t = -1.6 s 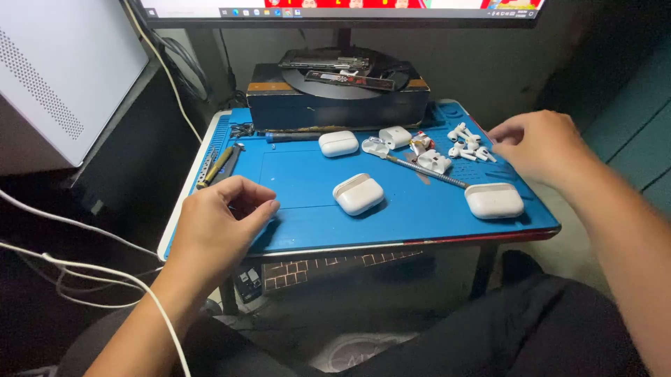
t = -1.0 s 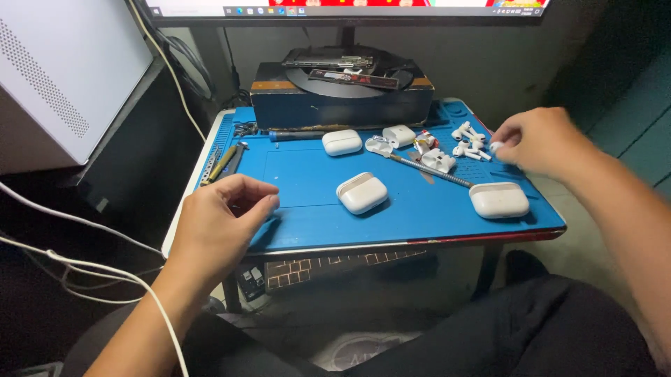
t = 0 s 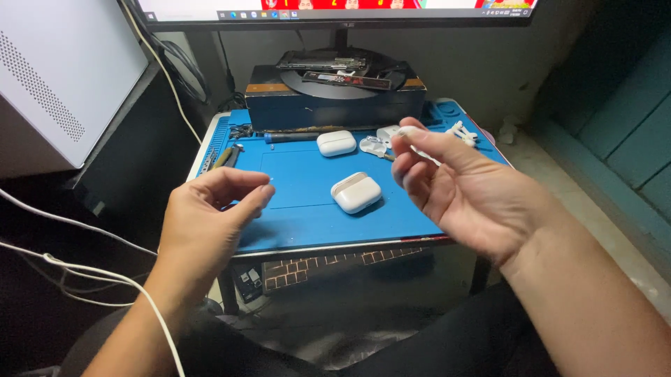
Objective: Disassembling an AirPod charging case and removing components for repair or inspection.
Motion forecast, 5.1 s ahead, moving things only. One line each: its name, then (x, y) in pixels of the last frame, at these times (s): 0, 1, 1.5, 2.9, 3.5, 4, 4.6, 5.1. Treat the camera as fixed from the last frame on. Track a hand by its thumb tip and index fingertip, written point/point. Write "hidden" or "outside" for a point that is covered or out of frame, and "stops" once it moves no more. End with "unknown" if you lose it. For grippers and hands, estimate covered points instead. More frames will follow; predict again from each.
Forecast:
white wireless earbud: (410, 133) (367, 165) (369, 167) (357, 169) (355, 165) (354, 160) (357, 160) (362, 161)
left hand: (272, 190)/(272, 183) (342, 198)/(353, 176) (341, 199)/(355, 186) (331, 180)/(339, 166) (331, 172)/(340, 160) (315, 164)/(335, 155) (329, 168)/(344, 148) (342, 174)/(345, 162)
right hand: (414, 133)/(407, 123) (369, 167)/(371, 154) (369, 170)/(373, 156) (359, 173)/(355, 157) (358, 167)/(352, 152) (356, 162)/(355, 151) (358, 162)/(349, 151) (362, 165)/(357, 150)

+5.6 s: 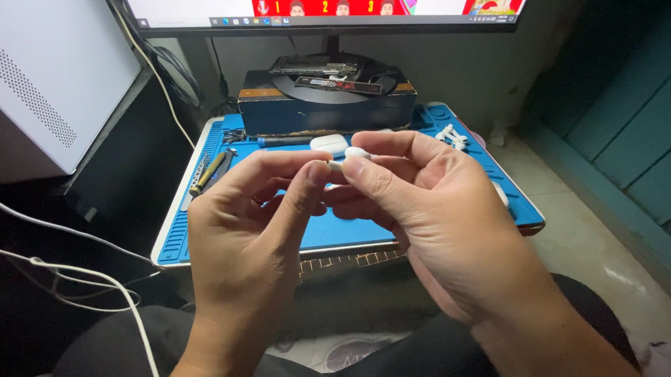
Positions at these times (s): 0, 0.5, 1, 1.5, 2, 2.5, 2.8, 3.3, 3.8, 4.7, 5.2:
white wireless earbud: (350, 157) (349, 157) (353, 167) (349, 176) (344, 175) (346, 173) (351, 168) (355, 152) (357, 155) (357, 144) (363, 162)
left hand: (326, 170)/(333, 158) (325, 172)/(325, 168) (336, 185)/(330, 179) (340, 202)/(328, 202) (321, 194)/(330, 191) (322, 190)/(334, 195) (324, 190)/(334, 188) (330, 176)/(334, 167) (336, 174)/(329, 165) (331, 157)/(328, 159) (338, 186)/(337, 179)
right hand: (352, 162)/(350, 146) (340, 167)/(345, 146) (349, 176)/(345, 159) (338, 191)/(340, 173) (343, 180)/(333, 165) (342, 181)/(336, 162) (347, 175)/(348, 156) (359, 161)/(359, 139) (359, 164)/(354, 146) (358, 153)/(358, 129) (360, 169)/(360, 153)

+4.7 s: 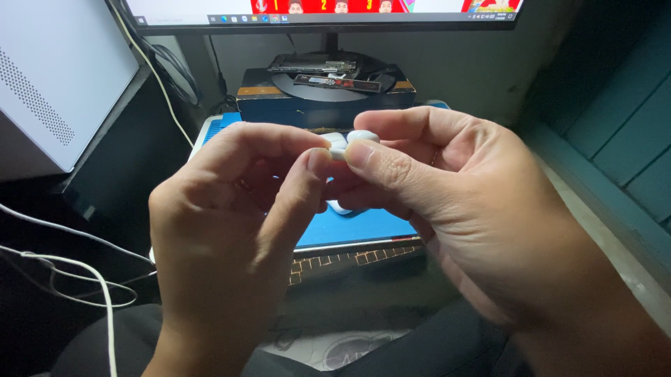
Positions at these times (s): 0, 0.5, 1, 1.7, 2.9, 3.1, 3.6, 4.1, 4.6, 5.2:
white wireless earbud: (355, 140) (362, 159) (367, 145) (355, 153) (353, 162) (353, 161) (347, 161) (344, 161) (338, 154) (340, 162)
left hand: (329, 153)/(327, 155) (336, 183)/(336, 176) (344, 170)/(352, 158) (333, 167)/(347, 175) (324, 158)/(337, 141) (330, 155)/(339, 140) (316, 158)/(327, 134) (314, 159)/(320, 137) (318, 149)/(320, 136) (329, 167)/(336, 143)
right hand: (357, 149)/(357, 126) (359, 166)/(359, 150) (358, 154)/(368, 130) (347, 173)/(357, 151) (333, 184)/(349, 158) (334, 184)/(351, 157) (327, 182)/(341, 160) (324, 190)/(341, 164) (317, 189)/(349, 182) (341, 170)/(338, 159)

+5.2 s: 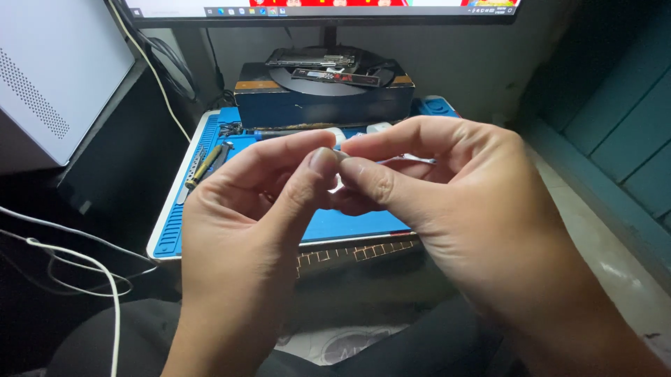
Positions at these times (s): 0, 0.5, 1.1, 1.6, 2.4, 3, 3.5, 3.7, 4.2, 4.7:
white wireless earbud: (341, 156) (338, 154) (336, 152) (330, 142) (331, 156) (337, 170) (344, 166) (344, 165) (342, 222) (282, 142)
left hand: (330, 160)/(336, 136) (320, 157)/(334, 148) (325, 156)/(336, 145) (315, 144)/(325, 139) (319, 164)/(321, 155) (333, 182)/(330, 167) (333, 174)/(345, 157) (325, 166)/(353, 175) (335, 222)/(349, 228) (279, 139)/(273, 146)
right hand: (341, 164)/(338, 153) (331, 169)/(338, 152) (333, 174)/(340, 156) (318, 181)/(322, 163) (329, 173)/(322, 155) (335, 185)/(328, 172) (346, 181)/(342, 168) (350, 181)/(342, 161) (340, 232)/(335, 222) (387, 219)/(379, 185)

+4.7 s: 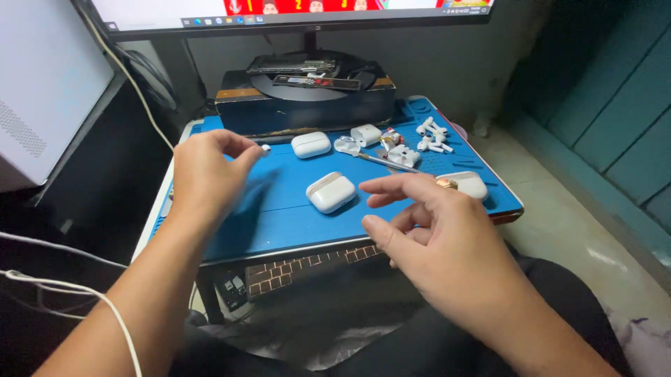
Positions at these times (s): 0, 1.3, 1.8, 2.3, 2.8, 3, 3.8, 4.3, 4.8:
white AirPods Pro charging case: (331, 193) (327, 184) (319, 186) (340, 201) (347, 207) (345, 205) (345, 208) (336, 208) (334, 212)
black iFixit pry tool with metal blade: (192, 178) (192, 178) (192, 178) (192, 178) (192, 178) (192, 178) (165, 140) (191, 183) (255, 216)
gold precision screwdriver: (185, 177) (185, 177) (185, 177) (195, 166) (219, 178) (215, 185) (205, 193) stops
left hand: (261, 147)/(256, 153) (315, 182)/(306, 175) (296, 172)/(307, 173) (195, 174)/(186, 165) (220, 191)/(219, 183) (211, 175)/(201, 176) (166, 142)/(158, 160) (258, 197)/(243, 186) (306, 208)/(290, 203)
right hand: (367, 221)/(359, 188) (316, 204)/(329, 156) (319, 163)/(303, 179) (340, 166)/(323, 188) (347, 174)/(331, 195) (346, 172)/(330, 194) (346, 167)/(321, 185) (350, 163)/(305, 192) (344, 169)/(302, 188)

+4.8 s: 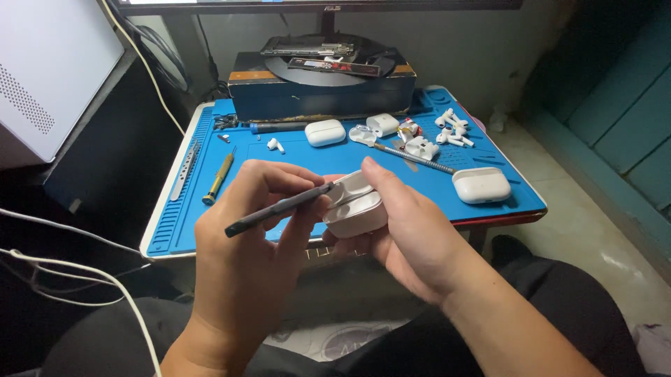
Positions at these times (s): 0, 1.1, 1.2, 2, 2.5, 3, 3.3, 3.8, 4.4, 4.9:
white AirPods Pro charging case: (354, 205) (355, 209) (355, 210) (356, 200) (373, 191) (366, 203) (364, 207) (365, 206) (363, 208) (365, 213)
black iFixit pry tool with metal blade: (281, 208) (257, 159) (259, 159) (267, 158) (259, 179) (261, 175) (264, 180) (273, 175) (258, 174) (275, 190)
left hand: (328, 200)/(311, 194) (300, 175)/(299, 167) (296, 172)/(296, 151) (315, 176)/(297, 169) (313, 176)/(293, 175) (305, 182)/(302, 181) (292, 177)/(295, 184) (316, 187)/(306, 187) (299, 173)/(307, 180) (302, 178)/(313, 194)
right hand: (366, 161)/(319, 178) (358, 154)/(323, 217) (356, 157)/(325, 214) (367, 151)/(327, 190) (394, 148)/(335, 170) (350, 162)/(332, 185) (355, 171)/(338, 190) (347, 181)/(343, 208) (353, 166)/(336, 189) (350, 173)/(346, 199)

